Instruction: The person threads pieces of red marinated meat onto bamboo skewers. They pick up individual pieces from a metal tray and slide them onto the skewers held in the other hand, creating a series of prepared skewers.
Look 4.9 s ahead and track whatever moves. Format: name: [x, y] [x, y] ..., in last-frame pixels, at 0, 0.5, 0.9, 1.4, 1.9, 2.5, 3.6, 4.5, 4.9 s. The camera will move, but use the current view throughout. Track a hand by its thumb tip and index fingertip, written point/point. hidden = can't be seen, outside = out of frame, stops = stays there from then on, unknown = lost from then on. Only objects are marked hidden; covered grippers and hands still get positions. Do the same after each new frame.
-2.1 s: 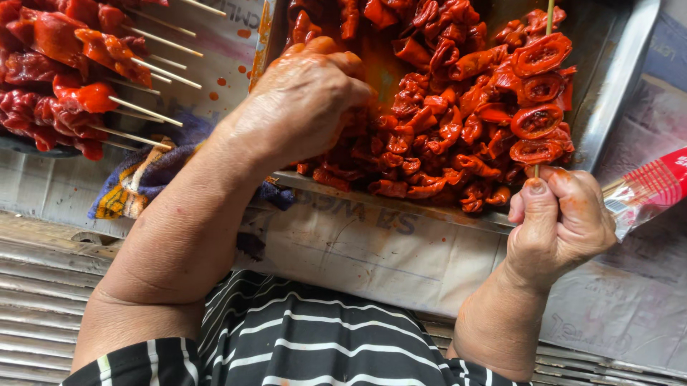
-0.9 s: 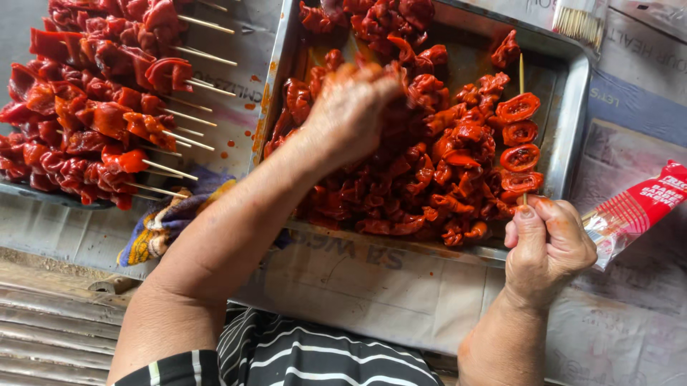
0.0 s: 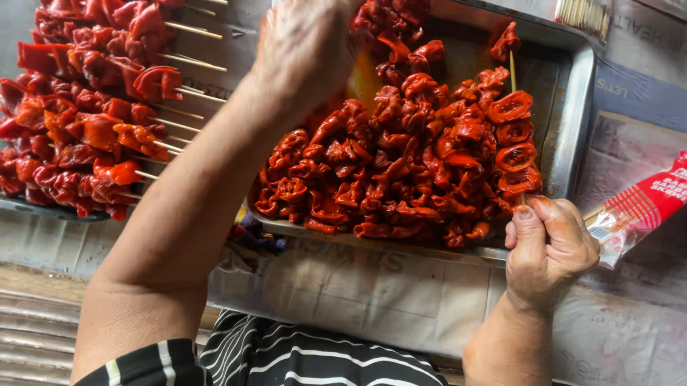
bamboo skewer with four red meat rings: [515, 145] [583, 137] [561, 133] [546, 137] [538, 142] [536, 138] [496, 149] [522, 150] [521, 151]
right hand: [526, 204]/[524, 207] [572, 204]/[567, 206] [561, 199]/[557, 200] [548, 202]/[544, 203] [544, 204]/[539, 204] [540, 202]/[535, 206] [511, 205]/[509, 205] [531, 211]/[529, 214] [532, 207]/[531, 206]

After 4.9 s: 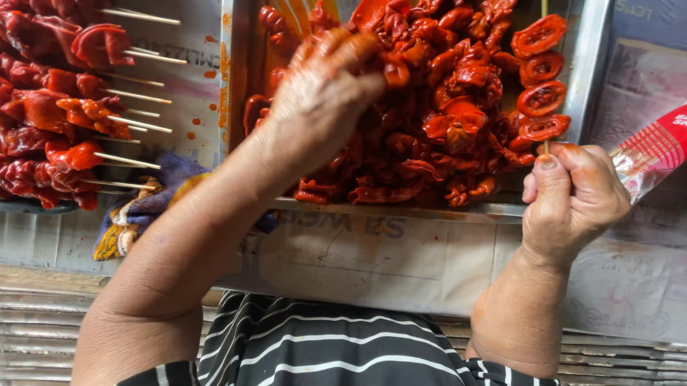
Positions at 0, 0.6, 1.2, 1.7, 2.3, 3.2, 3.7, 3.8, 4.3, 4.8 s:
bamboo skewer with four red meat rings: [541, 84] [549, 78] [529, 84] [455, 115] [471, 105] [477, 107] stops
left hand: [352, 97]/[375, 87] [301, 96]/[326, 81] [327, 122]/[330, 118] [316, 70]/[324, 54] [287, 66]/[309, 2] [351, 145]/[358, 139] [369, 162]/[380, 155] [381, 178]/[383, 171] [376, 154]/[386, 144] [355, 113]/[359, 84]
right hand: [550, 152]/[549, 151] [558, 151]/[555, 151] [542, 155]/[539, 156] [488, 175]/[486, 179] [497, 171]/[498, 176] stops

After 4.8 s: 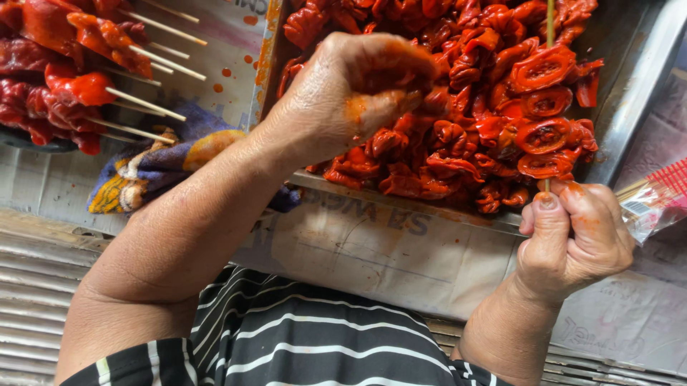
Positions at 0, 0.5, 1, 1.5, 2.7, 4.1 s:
bamboo skewer with four red meat rings: [545, 118] [556, 112] [555, 110] [552, 110] [553, 106] [576, 99]
left hand: [427, 98]/[440, 66] [304, 121]/[309, 118] [357, 51]/[392, 21] [363, 47]/[383, 17] [368, 96]/[393, 73] [374, 52]/[389, 51]
right hand: [554, 190]/[551, 193] [558, 184]/[553, 191] [557, 181]/[552, 191] [558, 186]/[551, 192] [556, 182]/[550, 186] [577, 172]/[568, 179]

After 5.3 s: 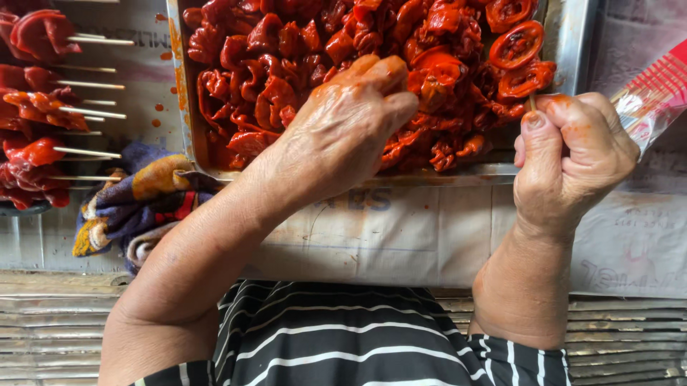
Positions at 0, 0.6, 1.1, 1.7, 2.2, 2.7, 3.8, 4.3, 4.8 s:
bamboo skewer with four red meat rings: [514, 32] [504, 34] [509, 39] [509, 46] [499, 43] [554, 21] [519, 37] [465, 81] [594, 23]
left hand: [373, 124]/[391, 114] [388, 124]/[396, 113] [362, 86]/[381, 68] [356, 92]/[381, 50] [408, 125]/[430, 100] [285, 54]/[315, 6] [388, 120]/[405, 97] [312, 26]/outside [402, 59]/outside
right hand: [539, 101]/[532, 116] [531, 110]/[531, 118] [533, 118]/[532, 122] [532, 121]/[531, 127] [531, 114]/[530, 122] [571, 106]/[566, 112] [547, 116]/[542, 127] [505, 149]/[503, 155] [586, 119]/[581, 124]

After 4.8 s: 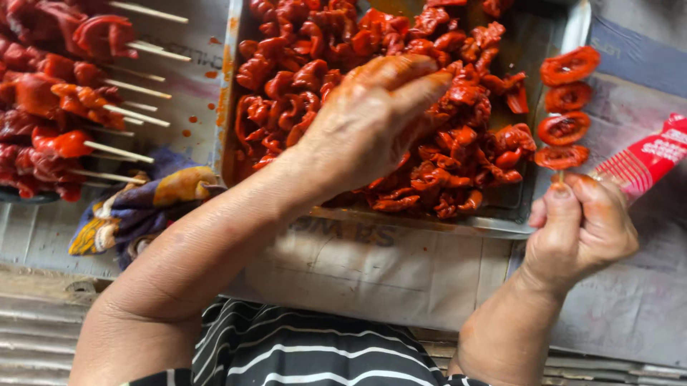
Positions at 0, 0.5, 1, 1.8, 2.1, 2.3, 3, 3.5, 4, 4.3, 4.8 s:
bamboo skewer with four red meat rings: [566, 113] [545, 114] [538, 117] [530, 122] [534, 115] [536, 116] [539, 117] [534, 118] [562, 109] [617, 112] [598, 106]
left hand: [420, 118]/[445, 77] [372, 95]/[385, 95] [365, 69]/[388, 62] [391, 100]/[410, 86] [435, 177]/[469, 149] [404, 173]/[416, 167] [419, 161]/[445, 139] [441, 228]/[475, 207] [437, 201]/[455, 187] [442, 149]/[454, 134] [418, 114]/[441, 111]
right hand: [560, 183]/[556, 186] [553, 180]/[550, 179] [551, 179]/[547, 187] [545, 183]/[543, 184] [547, 179]/[546, 180] [548, 177]/[548, 179] [551, 178]/[552, 179] [550, 176]/[548, 178] [572, 180]/[572, 180] [602, 184]/[604, 182] [600, 185]/[600, 186]

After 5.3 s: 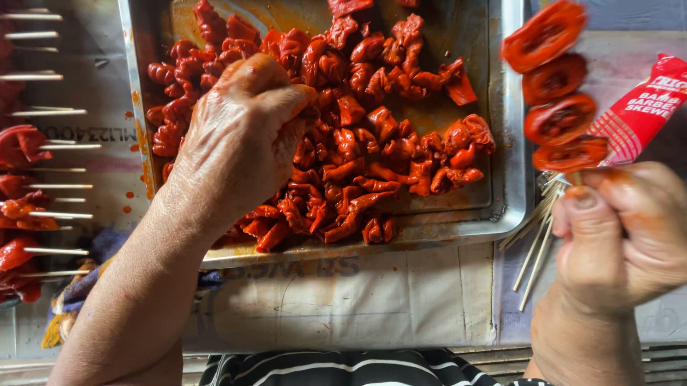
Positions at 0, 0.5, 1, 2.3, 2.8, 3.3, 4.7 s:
bamboo skewer with four red meat rings: [557, 96] [497, 108] [513, 100] [511, 106] [493, 109] [502, 109] [552, 64]
left hand: [295, 117]/[313, 91] [374, 158]/[379, 148] [351, 145]/[369, 135] outside [362, 49]/[368, 45] unknown
right hand: [582, 186]/[587, 190] [535, 173]/[537, 178] [547, 165]/[546, 171] [545, 169]/[544, 168] [532, 168]/[530, 167] [537, 170]/[536, 171] [547, 191]/[545, 186]

